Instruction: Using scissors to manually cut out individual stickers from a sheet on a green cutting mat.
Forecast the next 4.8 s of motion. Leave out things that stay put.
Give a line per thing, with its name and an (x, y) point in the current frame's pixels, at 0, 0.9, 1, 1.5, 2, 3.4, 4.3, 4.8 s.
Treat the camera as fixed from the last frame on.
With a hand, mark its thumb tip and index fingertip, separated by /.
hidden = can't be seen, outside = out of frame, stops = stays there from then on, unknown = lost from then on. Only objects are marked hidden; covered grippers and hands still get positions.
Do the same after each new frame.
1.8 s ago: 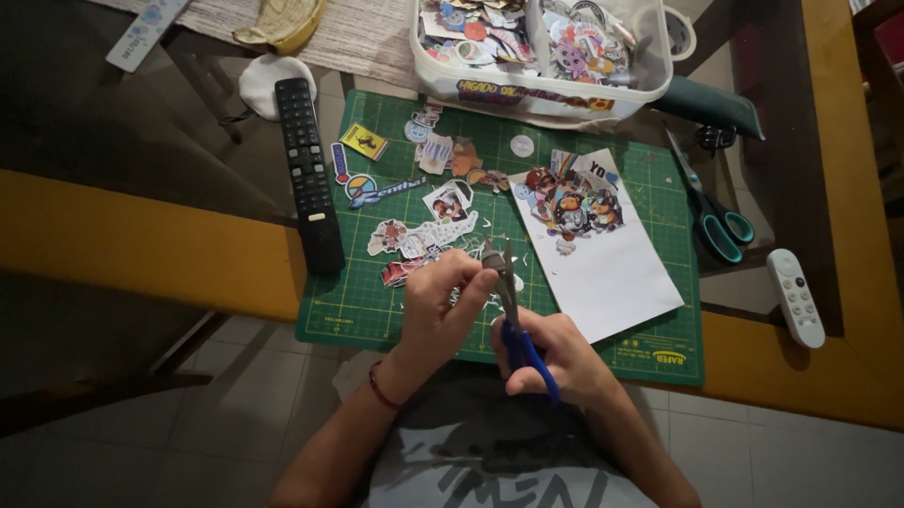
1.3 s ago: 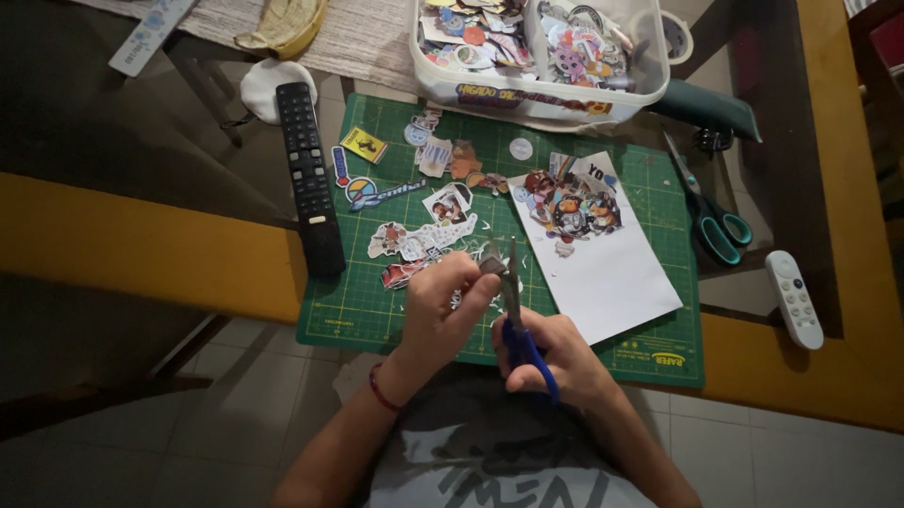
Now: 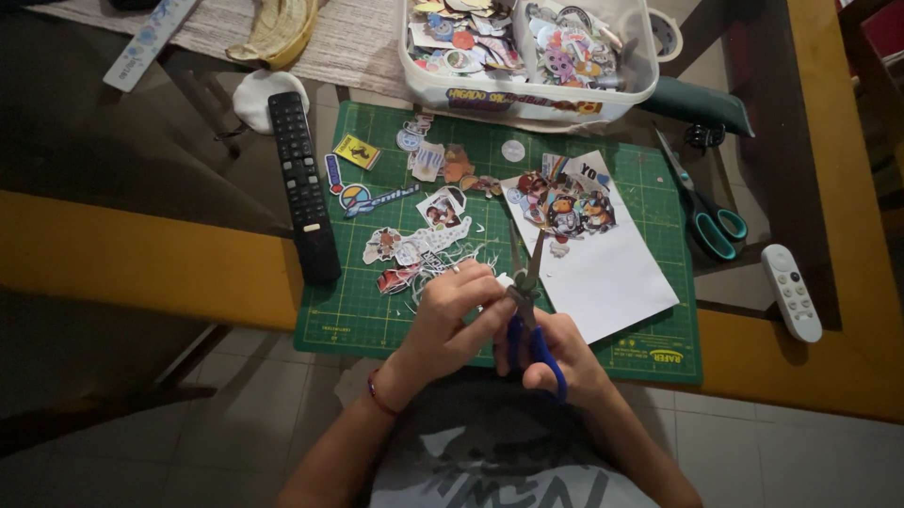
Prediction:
blue-handled scissors: (524, 312) (527, 318) (525, 317) (521, 320) (515, 323) (508, 325) stops
small gray sticker: (513, 292) (503, 288) (501, 286) (487, 280) (479, 271) (477, 264) stops
left hand: (518, 300)/(502, 317) (494, 288)/(497, 303) (490, 286)/(494, 303) (477, 274)/(485, 289) (477, 275)/(481, 279) (479, 272)/(475, 293) (475, 269)/(479, 284) (474, 271)/(483, 282)
right hand: (532, 384)/(502, 352) (524, 389)/(500, 350) (520, 388)/(499, 349) (519, 387)/(500, 354) (511, 388)/(499, 358) (508, 392)/(486, 351) (504, 388)/(488, 356) (500, 388)/(489, 357)

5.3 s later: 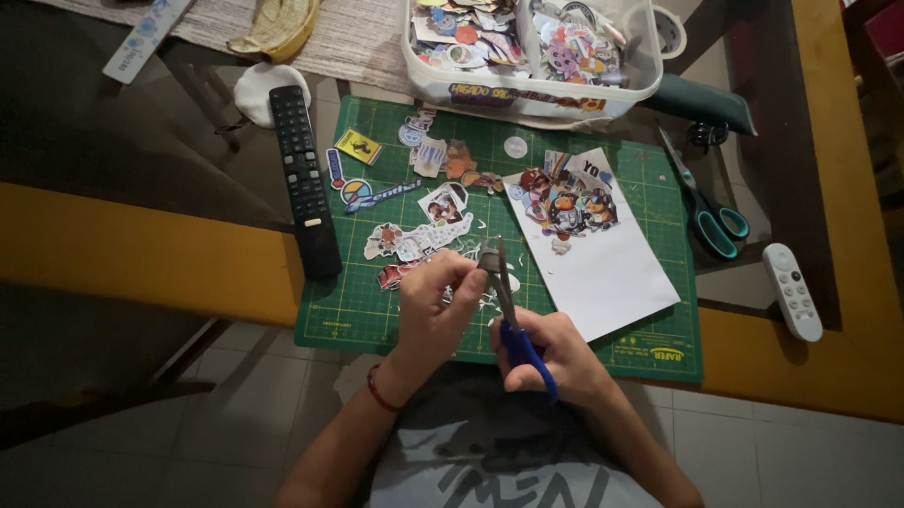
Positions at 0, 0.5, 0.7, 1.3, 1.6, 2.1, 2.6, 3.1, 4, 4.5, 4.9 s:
blue-handled scissors: (510, 325) (508, 324) (508, 324) (508, 324) (507, 324) (508, 324) (514, 322) (514, 319) (518, 317) (519, 312) (544, 290)
small gray sticker: (489, 261) (491, 261) (494, 262) (496, 265) (496, 265) (497, 265) (499, 270) (497, 277) (503, 290) (501, 284) (510, 300)
left hand: (483, 270)/(485, 283) (480, 267)/(480, 280) (479, 267)/(479, 281) (484, 269)/(483, 287) (483, 269)/(483, 287) (484, 269)/(484, 287) (496, 281)/(493, 293) (501, 287)/(495, 293) (511, 299)/(497, 316) (507, 290)/(491, 310) (514, 302)/(489, 316)
right hand: (505, 388)/(490, 354) (501, 390)/(491, 355) (504, 390)/(492, 358) (506, 391)/(489, 353) (506, 390)/(488, 352) (501, 389)/(487, 352) (511, 388)/(494, 352) (514, 392)/(490, 353) (519, 395)/(500, 356) (511, 384)/(502, 353) (516, 331)/(513, 332)

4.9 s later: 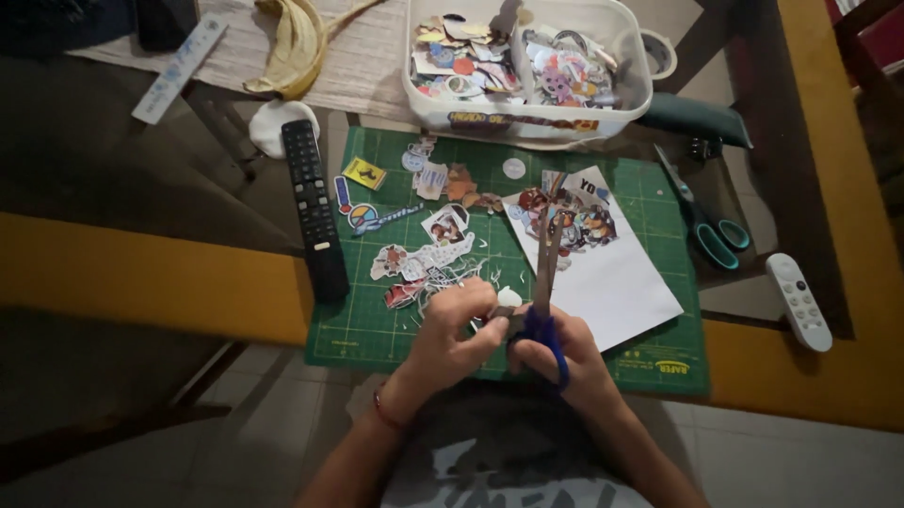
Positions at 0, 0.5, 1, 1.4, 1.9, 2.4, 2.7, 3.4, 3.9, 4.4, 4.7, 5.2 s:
blue-handled scissors: (541, 305) (546, 303) (540, 304) (524, 309) (522, 312) (519, 316) (512, 320) (498, 336) stops
small gray sticker: (508, 315) (519, 310) (514, 304) (498, 289) (493, 286) (489, 288) (484, 287) stops
left hand: (512, 317)/(489, 331) (521, 308)/(509, 322) (516, 309)/(510, 308) (492, 293)/(489, 301) (487, 290)/(488, 299) (484, 292)/(484, 301) (475, 291)/(478, 302) (471, 294)/(470, 309) (470, 291)/(469, 308) (474, 290)/(473, 305) stops
right hand: (515, 345)/(513, 347) (520, 337)/(513, 339) (513, 339)/(510, 350) (496, 346)/(490, 346) (495, 345)/(491, 340) (491, 352)/(488, 345) (485, 361)/(486, 346) (484, 395)/(476, 359) (484, 396)/(475, 360) (488, 391)/(477, 357) stops

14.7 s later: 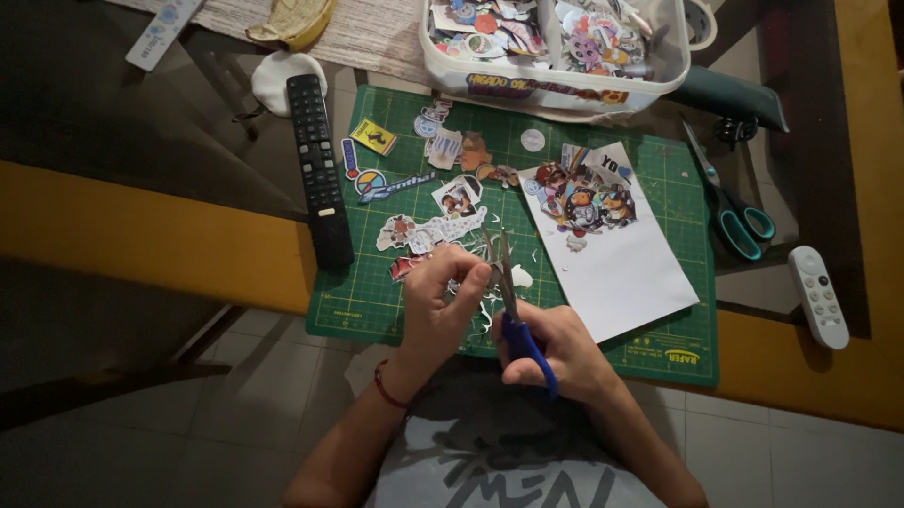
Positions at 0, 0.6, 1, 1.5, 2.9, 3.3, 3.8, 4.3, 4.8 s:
blue-handled scissors: (511, 316) (516, 310) (514, 312) (517, 314) (550, 288) (645, 237) (631, 292) stops
small gray sticker: (494, 271) (495, 265) (497, 268) (498, 270) (524, 303) (631, 234) (623, 237) stops
left hand: (487, 266)/(486, 283) (492, 271)/(488, 274) (493, 267)/(491, 282) (495, 271)/(492, 286) (524, 300)/(513, 312) (479, 275)/(488, 272) (452, 228)/(451, 222) (454, 226)/(442, 197) (455, 220)/(440, 197)
right hand: (504, 379)/(491, 345) (505, 377)/(496, 344) (502, 381)/(494, 345) (510, 381)/(497, 347) (521, 325)/(523, 322) (612, 255)/(622, 245) (591, 309)/(591, 292) stops

